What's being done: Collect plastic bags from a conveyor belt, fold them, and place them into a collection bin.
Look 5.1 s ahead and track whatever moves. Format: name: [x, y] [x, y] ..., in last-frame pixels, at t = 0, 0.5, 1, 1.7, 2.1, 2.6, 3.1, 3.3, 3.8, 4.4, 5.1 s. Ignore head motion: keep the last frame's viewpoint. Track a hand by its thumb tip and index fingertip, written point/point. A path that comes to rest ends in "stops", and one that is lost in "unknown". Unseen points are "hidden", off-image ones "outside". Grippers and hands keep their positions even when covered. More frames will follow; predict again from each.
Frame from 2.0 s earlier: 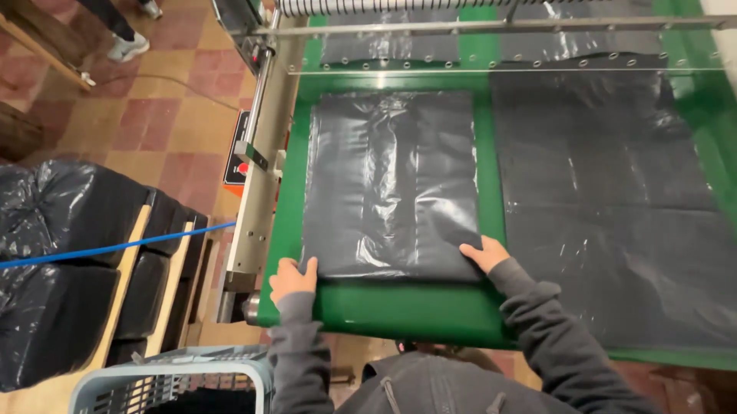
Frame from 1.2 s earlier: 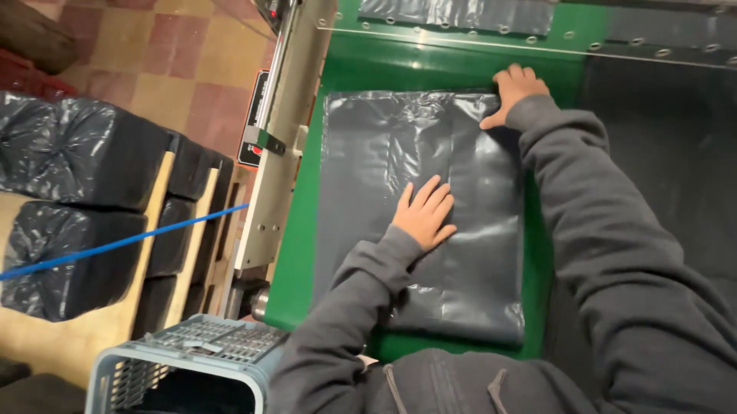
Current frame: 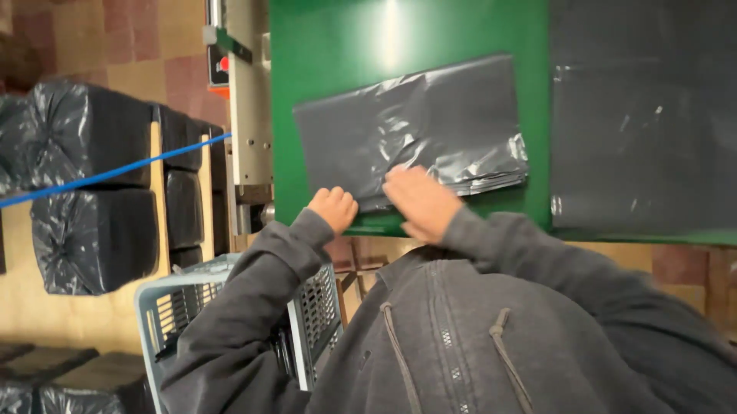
narrow stack of black plastic bags: [412, 136] [439, 156] [358, 179] [362, 141] stops
wide stack of black plastic bags: [645, 115] [645, 115] [585, 89] [611, 39] outside [578, 25] [586, 46] [592, 60] [619, 75] [666, 78] [723, 82]
left hand: [357, 213]/[347, 211] [359, 150]/[376, 162] [410, 152]/[397, 129] [445, 42]/[450, 37] [478, 100]/[474, 96] [563, 39]/[552, 16] [412, 24]/[454, 19] [442, 35]/[444, 45] [552, 172]/[541, 172] [611, 52]/[580, 61] [670, 81]/[660, 68]
right hand: [412, 221]/[392, 182] [488, 184]/[481, 188] [672, 109]/[694, 55] outside outside outside [718, 31]/[707, 14] [706, 90]/[692, 83] [595, 175]/[589, 129] [711, 136]/[699, 133] [728, 119]/outside

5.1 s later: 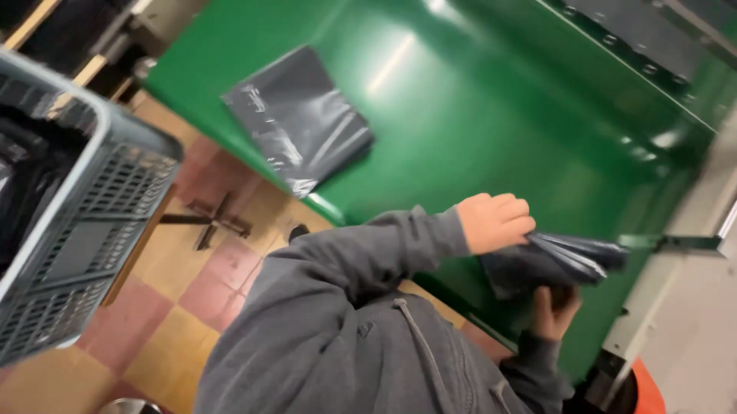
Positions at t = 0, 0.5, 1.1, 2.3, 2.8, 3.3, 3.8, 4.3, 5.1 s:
narrow stack of black plastic bags: [299, 120] [338, 151] [257, 252] outside hidden hidden hidden hidden hidden
wide stack of black plastic bags: [550, 262] [329, 141] [252, 242] outside outside hidden hidden hidden hidden
narrow stack of black plastic bags: hidden hidden hidden hidden hidden outside outside outside [279, 165]
wide stack of black plastic bags: hidden hidden hidden hidden hidden [567, 51] [567, 51] [567, 51] [528, 251]
left hand: [523, 233]/[523, 219] [310, 102]/[296, 96] [208, 230]/[198, 213] outside outside [236, 268]/[227, 278] [254, 274]/[244, 280] [219, 242]/[238, 248] [162, 238]/[172, 229]
right hand: [541, 292]/[563, 282] [382, 185]/[392, 181] [350, 256]/[351, 249] outside [139, 277]/[135, 270] [367, 341]/[364, 332] [382, 347]/[383, 337] [399, 360]/[396, 349] outside/[556, 352]

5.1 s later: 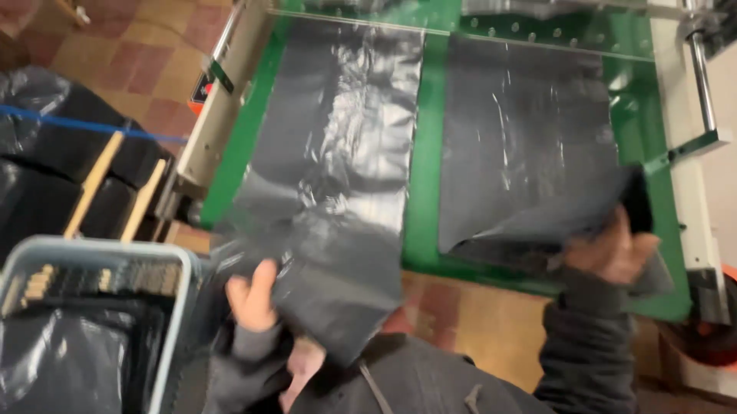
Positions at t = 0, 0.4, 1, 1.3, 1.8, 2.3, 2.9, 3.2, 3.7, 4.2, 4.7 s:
narrow stack of black plastic bags: [328, 190] [371, 107] [389, 158] [387, 153] [381, 144] [378, 170] [393, 193] [396, 227] [361, 223] [333, 197] [333, 197]
wide stack of black plastic bags: [536, 155] [551, 152] [551, 152] [551, 152] [551, 152] [551, 152] [551, 152] [551, 152] [538, 193] [520, 179] [487, 125]
left hand: [270, 267]/[273, 259] [335, 90]/[328, 72] [318, 171]/[306, 179] [303, 171]/[298, 171] [363, 133]/[362, 130] [272, 136]/[292, 141] [347, 263]/[339, 258] [328, 188]/[346, 218] [386, 198]/[380, 172] [437, 120]/[443, 118] [400, 175]/[390, 176]
right hand: [646, 248]/[606, 205] [418, 179]/[423, 176] [455, 181]/[468, 180] [443, 106]/[454, 82] [425, 98]/[431, 84] [425, 203]/[414, 194] [363, 261]/[358, 230] [406, 258]/[397, 260] [537, 265]/[574, 230] [608, 142]/[609, 136] [538, 63]/[537, 55]

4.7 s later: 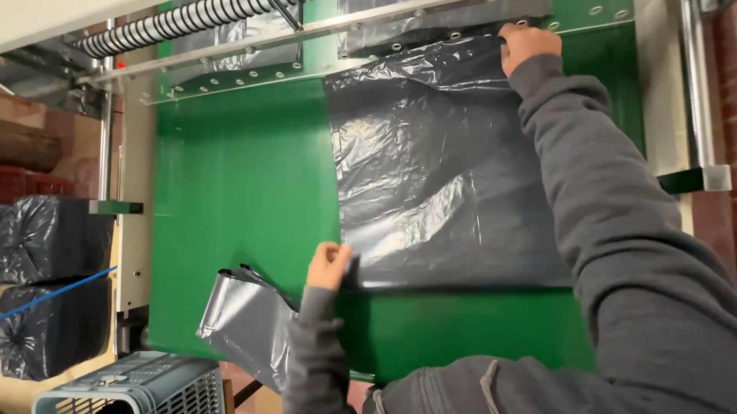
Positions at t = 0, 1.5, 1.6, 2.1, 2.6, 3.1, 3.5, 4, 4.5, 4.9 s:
narrow stack of black plastic bags: [248, 324] [248, 324] [248, 324] [248, 324] [248, 324] [248, 324] [365, 329] [388, 342] outside outside
wide stack of black plastic bags: [443, 167] [467, 277] [470, 283] [522, 311] [553, 297] [410, 311] [358, 331] [382, 336] outside outside
left hand: [346, 250]/[337, 248] [382, 269]/[352, 247] [406, 327]/[390, 304] [477, 301]/[497, 318] [492, 260]/[473, 249] [333, 395]/[318, 384] [323, 294]/[306, 292] [348, 289]/[335, 282] outside outside
right hand: [508, 48]/[506, 35] [538, 334]/[528, 320] [521, 350]/[509, 321] [534, 373]/[526, 359] [593, 326]/[566, 319] [496, 273]/[495, 271] [419, 332]/[423, 309] [423, 318]/[440, 300] [339, 393]/[327, 376] outside

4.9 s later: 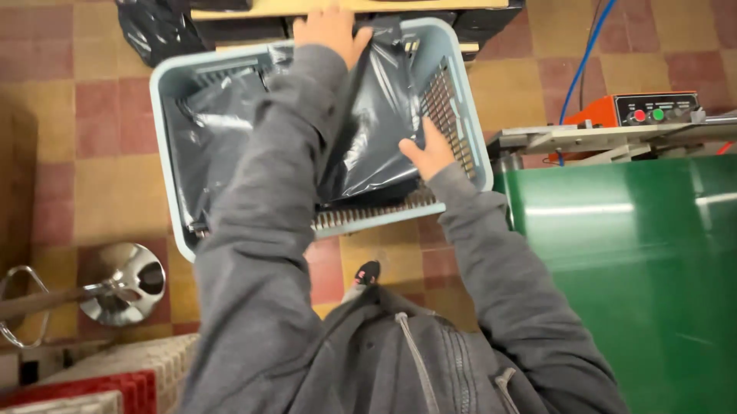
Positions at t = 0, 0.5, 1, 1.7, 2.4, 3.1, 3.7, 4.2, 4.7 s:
wide stack of black plastic bags: [371, 117] [368, 117] [425, 175] stops
left hand: [369, 30]/[350, 22] [338, 48]/[326, 64] [417, 44]/[397, 19] [562, 256]/[544, 258] [556, 154]/[540, 165] outside [686, 151]/[658, 131] outside outside
right hand: [409, 146]/[417, 116] [389, 148]/[399, 124] [576, 248]/[568, 227] [576, 399]/[587, 394] [593, 393]/[596, 374] outside [731, 324]/[729, 324] outside outside

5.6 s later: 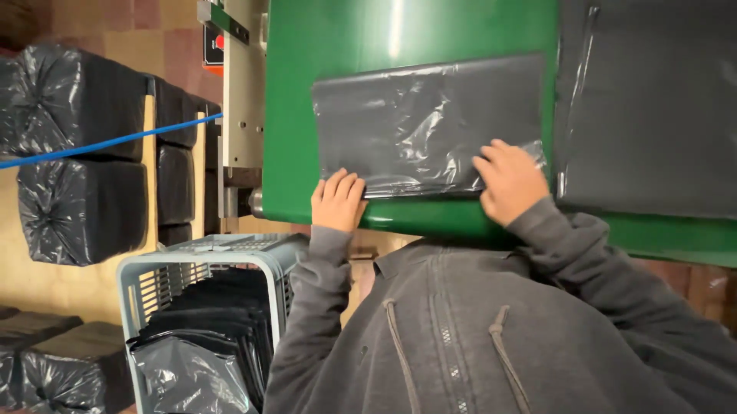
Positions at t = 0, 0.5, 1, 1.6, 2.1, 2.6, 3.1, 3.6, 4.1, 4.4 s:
narrow stack of black plastic bags: [428, 129] [445, 177] [369, 201] [367, 160] stops
wide stack of black plastic bags: [651, 109] [651, 109] [616, 88] [577, 102] [576, 8] [574, 22] [556, 39] [584, 88] [623, 104] [649, 100]
left hand: [367, 203]/[361, 185] [388, 169]/[410, 173] [330, 190]/[313, 184] [481, 103]/[462, 79] [492, 96]/[470, 106] [542, 59]/[518, 35] outside [497, 42]/[465, 38] [610, 187]/[591, 178] [625, 44]/[597, 61]
right hand: [485, 188]/[472, 162] [475, 239]/[459, 220] [544, 183]/[537, 170] outside outside outside outside [707, 125]/[696, 111] [625, 190]/[614, 168] [728, 148]/[719, 152]

